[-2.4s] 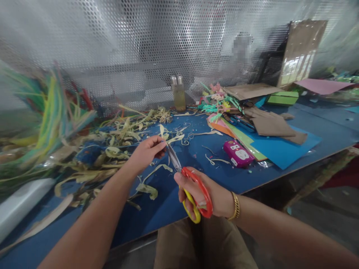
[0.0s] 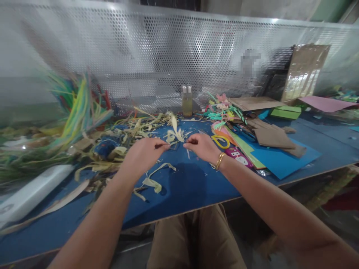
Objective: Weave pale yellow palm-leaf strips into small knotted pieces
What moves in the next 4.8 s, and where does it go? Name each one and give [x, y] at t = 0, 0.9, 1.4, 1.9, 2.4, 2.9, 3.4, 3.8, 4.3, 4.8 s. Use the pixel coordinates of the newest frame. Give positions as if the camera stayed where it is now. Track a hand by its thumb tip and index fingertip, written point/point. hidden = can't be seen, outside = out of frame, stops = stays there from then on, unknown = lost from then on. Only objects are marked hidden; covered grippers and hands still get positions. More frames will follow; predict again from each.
left hand: [172, 147]/[171, 148] [181, 140]/[178, 143] [178, 142]/[177, 143] [178, 141]/[176, 143] [175, 137]/[173, 139] [173, 135]/[172, 137] [175, 133]/[173, 138] [173, 133]/[172, 135] [174, 133]/[172, 137] [183, 144]/[178, 142]
right hand: [184, 147]/[187, 149] [182, 129]/[184, 134] [189, 125]/[190, 126] [186, 132]/[187, 134] [182, 137]/[176, 136] [181, 139]/[175, 139] [187, 135]/[183, 135] [181, 142]/[175, 140] [185, 138]/[178, 131] [184, 134]/[182, 136]

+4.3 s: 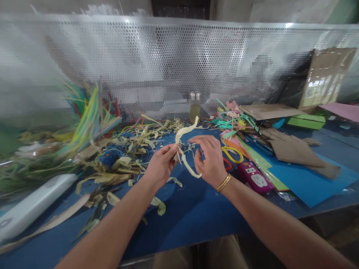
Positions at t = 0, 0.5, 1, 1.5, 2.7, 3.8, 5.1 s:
pale yellow knotted palm-leaf strips: [180, 148] [189, 151] [189, 150] [188, 148] [187, 154] [186, 153] [186, 150]
left hand: [182, 147]/[179, 150] [192, 159]/[186, 156] [189, 157]/[188, 157] [186, 152]/[188, 155] [190, 156]/[188, 156] [191, 156]/[187, 155] [187, 154]/[185, 155]
right hand: [194, 152]/[187, 145] [193, 148]/[191, 150] [192, 150]/[193, 151] [192, 149]/[188, 147] [188, 154]/[187, 154] [189, 150]/[191, 153] [188, 155]/[185, 157]

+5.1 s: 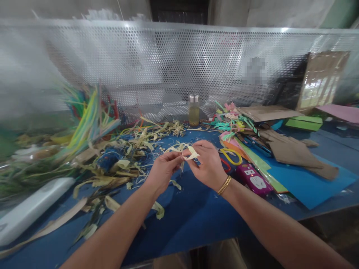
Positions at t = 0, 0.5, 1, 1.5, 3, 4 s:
pale yellow knotted palm-leaf strips: [186, 152] [181, 158] [180, 159] [184, 157] [176, 155] [181, 152]
right hand: [188, 158]/[185, 159] [177, 173]/[177, 173] [189, 153]/[187, 146] [188, 156]/[185, 155] [183, 162]/[181, 155] [193, 153]/[183, 146]

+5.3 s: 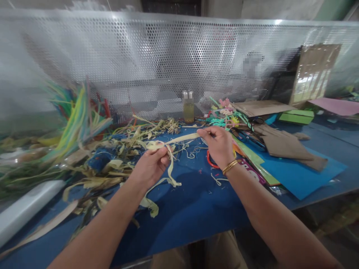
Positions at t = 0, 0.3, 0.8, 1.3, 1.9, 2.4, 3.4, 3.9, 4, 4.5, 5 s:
pale yellow knotted palm-leaf strips: [169, 147] [169, 147] [183, 161] [178, 154] [179, 154] [179, 155] [178, 157] [178, 157] [178, 157] [178, 158] [185, 154]
left hand: [169, 149]/[169, 150] [170, 149]/[169, 150] [185, 158]/[185, 162] [180, 153]/[177, 154] [180, 154]/[178, 157] [182, 155]/[179, 158] [182, 154]/[179, 158] [183, 154]/[179, 160] [183, 154]/[179, 160] [183, 154]/[179, 160] [174, 148]/[185, 151]
right hand: [198, 130]/[202, 138] [201, 127]/[206, 138] [203, 125]/[204, 136] [179, 150]/[180, 149] [182, 151]/[182, 152] [186, 144]/[186, 148] [196, 136]/[196, 140] [214, 124]/[216, 129] [217, 123]/[219, 128] [196, 134]/[195, 136] [192, 134]/[193, 138]

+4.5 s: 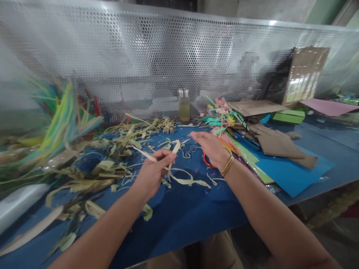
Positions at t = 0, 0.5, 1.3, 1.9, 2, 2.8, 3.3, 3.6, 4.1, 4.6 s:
pale yellow knotted palm-leaf strips: [172, 158] [180, 154] [175, 152] [178, 156] [181, 157] [177, 157] [183, 161] [187, 167] [189, 170] [175, 151]
left hand: [178, 154]/[173, 160] [168, 148]/[179, 151] [175, 155]/[172, 155] [181, 159]/[179, 161] [181, 160]/[179, 162] [177, 159]/[176, 159] [186, 166]/[184, 170] [189, 170]/[188, 174] [191, 174]/[190, 177] [178, 157]/[177, 159]
right hand: [191, 134]/[190, 136] [187, 134]/[188, 138] [200, 126]/[203, 128] [176, 149]/[179, 154] [179, 145]/[182, 148] [191, 134]/[192, 128] [178, 150]/[181, 153] [183, 141]/[186, 146] [187, 136]/[188, 143] [190, 135]/[195, 129]

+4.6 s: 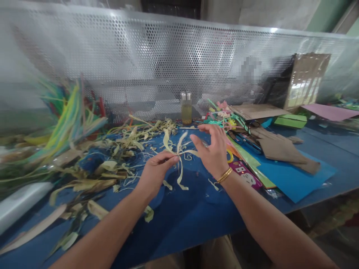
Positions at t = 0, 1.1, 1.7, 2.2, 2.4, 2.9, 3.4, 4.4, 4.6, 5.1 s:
pale yellow knotted palm-leaf strips: [178, 153] [177, 146] [177, 147] [178, 151] [178, 151] [178, 151] [174, 153] [183, 147] stops
left hand: [181, 159]/[179, 161] [174, 154]/[176, 156] [177, 155]/[178, 157] [177, 154]/[177, 155] [179, 156]/[176, 155] [177, 156]/[174, 154] [172, 153]/[169, 154] [178, 155]/[176, 154] stops
right hand: [193, 137]/[198, 131] [177, 153]/[176, 155] [178, 155]/[179, 154] [178, 153]/[180, 156] [178, 154]/[179, 157] [179, 155]/[179, 156] [176, 158]/[173, 160] [180, 150]/[180, 155] [180, 150]/[181, 155] [178, 151]/[177, 154]

